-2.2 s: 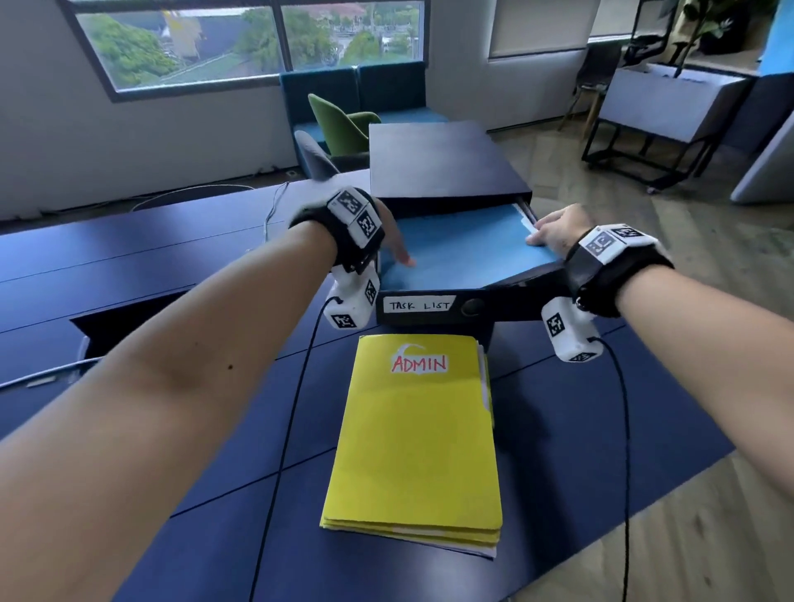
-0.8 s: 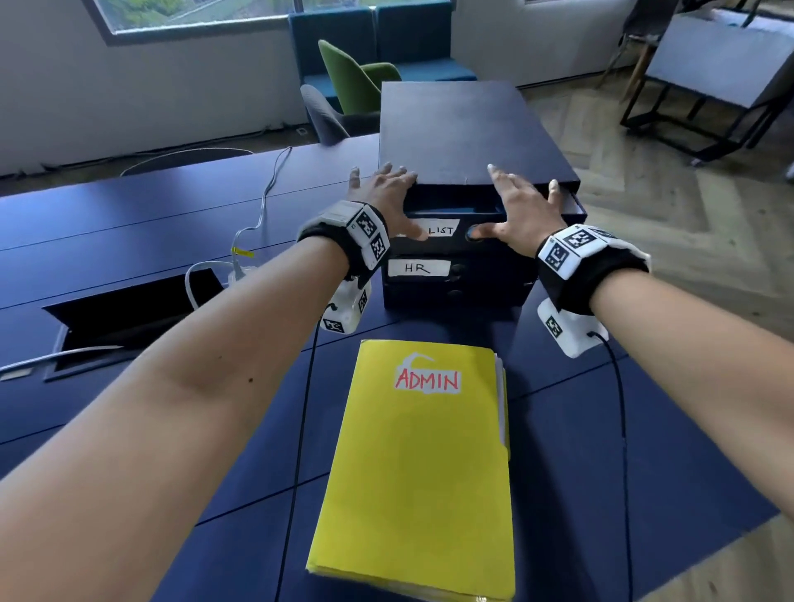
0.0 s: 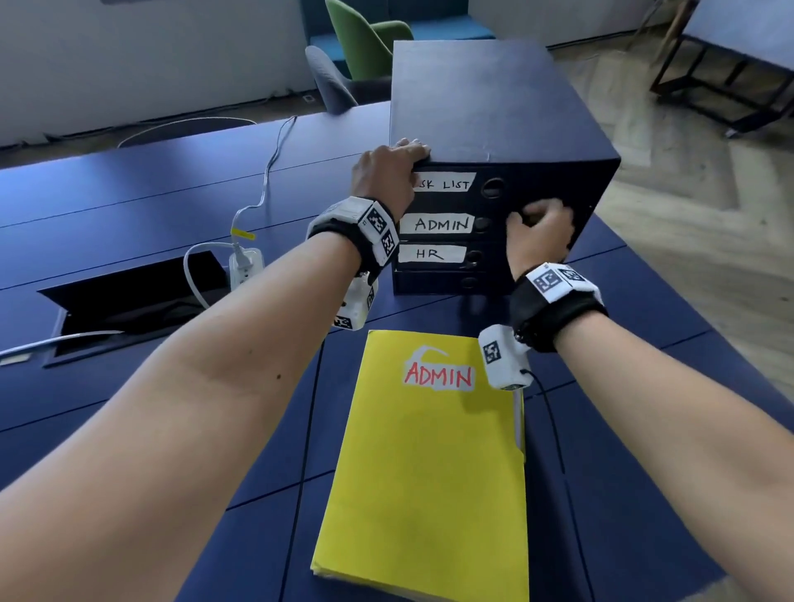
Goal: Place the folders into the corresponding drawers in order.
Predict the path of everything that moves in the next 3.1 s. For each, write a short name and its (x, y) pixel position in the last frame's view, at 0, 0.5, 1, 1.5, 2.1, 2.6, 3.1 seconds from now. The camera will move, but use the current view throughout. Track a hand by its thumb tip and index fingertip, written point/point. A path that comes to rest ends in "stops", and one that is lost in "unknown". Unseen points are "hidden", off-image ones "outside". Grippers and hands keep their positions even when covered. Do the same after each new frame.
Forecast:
dark drawer labeled ADMIN: (484, 226) (484, 225) (488, 230) (501, 290) (500, 346) (514, 361) (514, 361)
left hand: (410, 168)/(426, 141) (408, 168)/(424, 137) (409, 169)/(424, 134) (408, 240)/(377, 182) (411, 306)/(400, 308) (382, 373)/(360, 377) (376, 397)/(353, 384)
right hand: (514, 214)/(522, 210) (482, 237)/(474, 235) (486, 218)/(476, 227) (503, 267)/(492, 292) (476, 319)/(482, 350) (500, 377)/(504, 408) (484, 437)/(502, 431)

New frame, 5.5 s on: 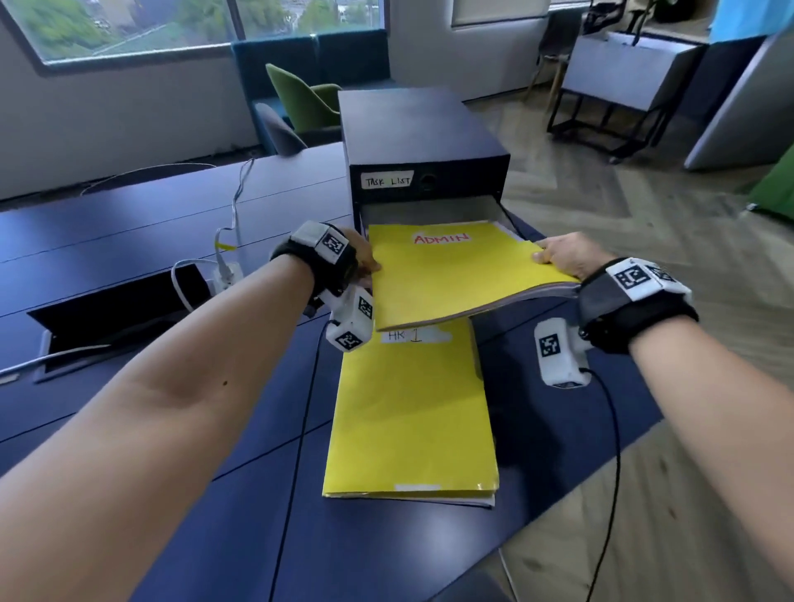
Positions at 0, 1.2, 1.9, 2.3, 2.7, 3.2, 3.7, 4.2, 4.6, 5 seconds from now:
dark drawer labeled ADMIN: (460, 295) (460, 295) (452, 282) (439, 241) (430, 228) (423, 211) stops
yellow folder labeled ADMIN: (457, 269) (440, 230) (434, 205) (434, 205) (434, 205) hidden hidden hidden hidden hidden
dark drawer labeled HR: hidden hidden hidden hidden (437, 183) (437, 183) (437, 183) (418, 213) (416, 214) (426, 234)
left hand: (379, 263)/(375, 265) (395, 295)/(370, 274) (364, 246)/(353, 224) (408, 234)/(369, 148) (398, 223)/(372, 150) (395, 205)/(368, 157) (385, 206)/(366, 162) (387, 202)/(368, 157) stops
right hand: (529, 255)/(532, 252) (492, 246)/(494, 212) (445, 282)/(447, 278) (430, 244)/(440, 159) (425, 231)/(432, 151) (425, 224)/(433, 166) (420, 193)/(439, 174) (420, 241)/(416, 244) (415, 238)/(410, 235) (428, 233)/(420, 248)

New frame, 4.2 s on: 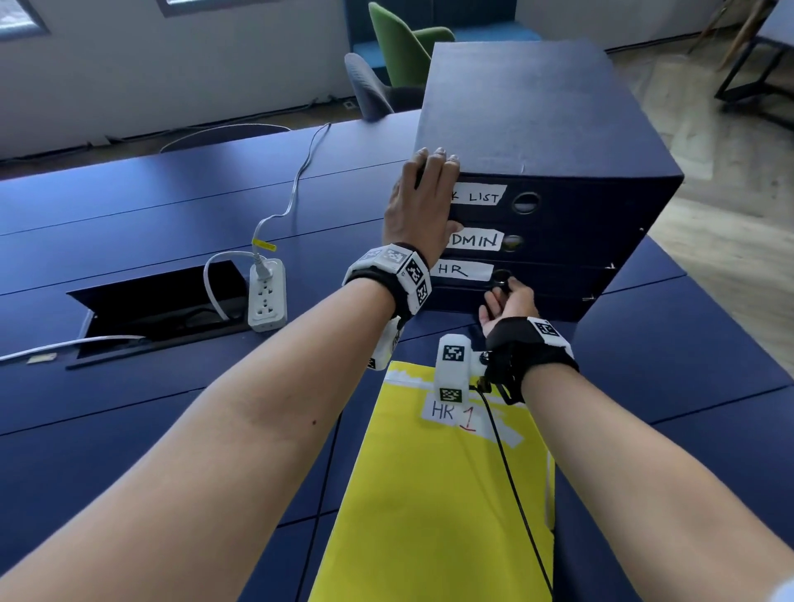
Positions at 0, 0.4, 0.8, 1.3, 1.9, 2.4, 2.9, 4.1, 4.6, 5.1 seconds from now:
dark drawer labeled HR: (502, 277) (499, 275) (509, 303) (518, 392) (517, 424) stops
yellow folder labeled HR 1: (444, 496) (444, 496) (444, 496) (444, 496) (444, 496) (435, 494) (325, 493) (481, 404) (523, 385) (518, 324)
left hand: (463, 228)/(447, 160) (463, 227)/(449, 158) (458, 228)/(450, 158) (428, 322)/(405, 298) (403, 367)/(388, 383) (385, 455)/(353, 426) (223, 473)/(217, 478) (389, 360)/(385, 349) (444, 363)/(435, 354) (463, 360)/(441, 356)
right hand: (502, 279)/(495, 285) (495, 277)/(489, 274) (516, 276)/(499, 298) (524, 356)/(512, 381) (548, 434)/(530, 444) (500, 516)/(521, 517) (384, 526)/(412, 518) (564, 485)/(588, 454) (670, 480)/(662, 476) (638, 377)/(630, 358)

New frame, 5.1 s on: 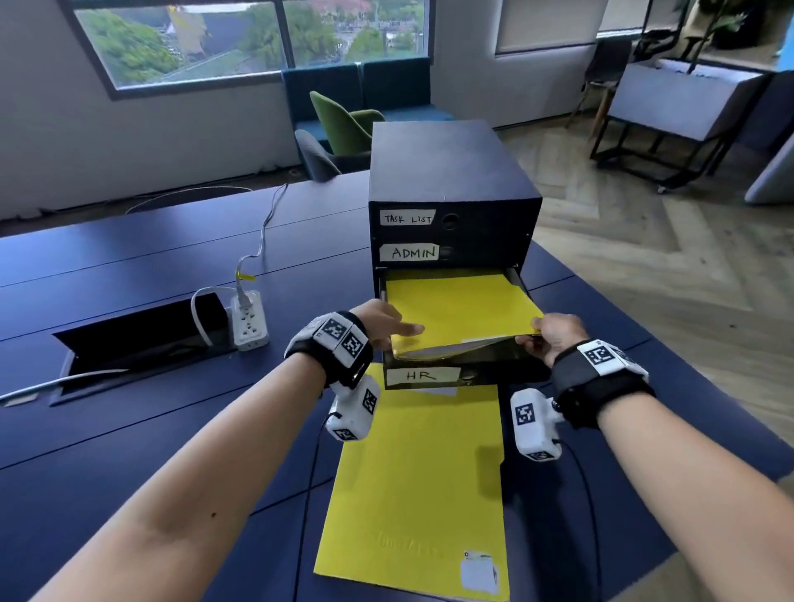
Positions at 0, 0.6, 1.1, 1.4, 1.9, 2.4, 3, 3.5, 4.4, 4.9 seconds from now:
dark drawer labeled HR: (469, 374) (469, 374) (456, 357) (451, 316) (442, 277) stops
yellow folder labeled HR 1: (459, 308) (450, 315) (446, 296) (446, 296) hidden hidden hidden hidden hidden hidden
dark unlabeled drawer: hidden hidden hidden hidden (439, 301) (439, 301) (443, 309) (452, 349) (467, 400) (465, 405)
yellow folder labeled I.T: (422, 472) (422, 472) (422, 472) (422, 472) (422, 472) (422, 472) (422, 472) (422, 472) (399, 516) (438, 388)
left hand: (422, 329)/(406, 333) (437, 359)/(415, 355) (409, 356)/(409, 333) (404, 279)/(373, 251) (400, 223)/(377, 197) (406, 240)/(370, 201) (376, 266)/(376, 272) (389, 374)/(344, 365) (386, 419)/(385, 404) (383, 314)/(370, 305)
right hand: (541, 328)/(536, 320) (522, 341)/(524, 345) (438, 353)/(447, 350) (443, 312)/(457, 305) (441, 275)/(447, 285) (455, 290)/(450, 293) (441, 288)/(446, 302) (448, 336)/(458, 344) (481, 394)/(507, 394) (508, 386)/(526, 398)

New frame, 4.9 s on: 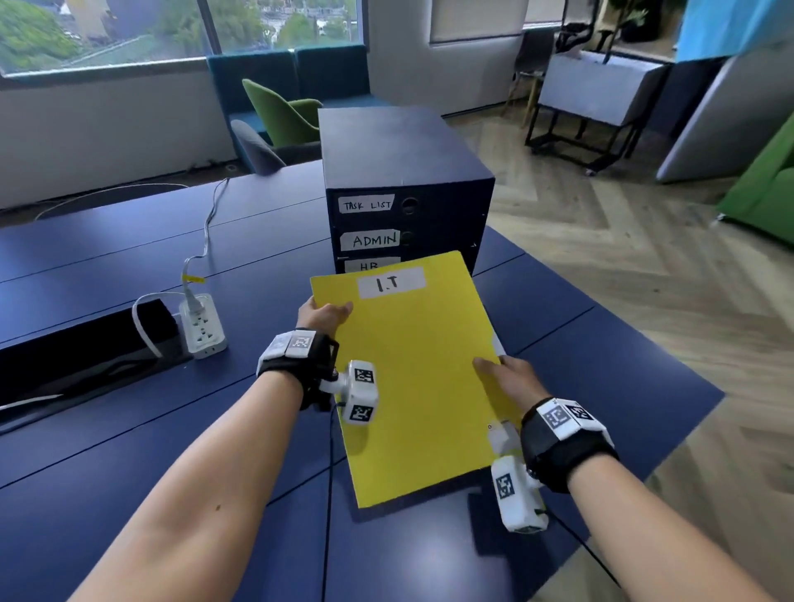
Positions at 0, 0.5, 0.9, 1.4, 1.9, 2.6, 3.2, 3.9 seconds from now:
dark unlabeled drawer: (439, 385) (437, 390) (437, 390) (437, 390) (437, 390) (437, 390) (434, 390) (409, 290)
yellow folder labeled I.T: (412, 372) (432, 356) (421, 340) (416, 332) (413, 332) (414, 331) (413, 329) hidden
left hand: (351, 303)/(337, 296) (382, 366)/(368, 366) (389, 368)/(369, 367) (403, 375)/(371, 340) (386, 384)/(369, 368) (373, 383)/(376, 377) (388, 225)/(375, 170) (390, 232)/(371, 183)
right hand: (480, 361)/(496, 371) (501, 346)/(515, 349) (482, 321)/(486, 322) (476, 324)/(479, 311) (453, 362)/(453, 345) (463, 374)/(453, 349) (436, 409)/(441, 374) (415, 287)/(421, 292)

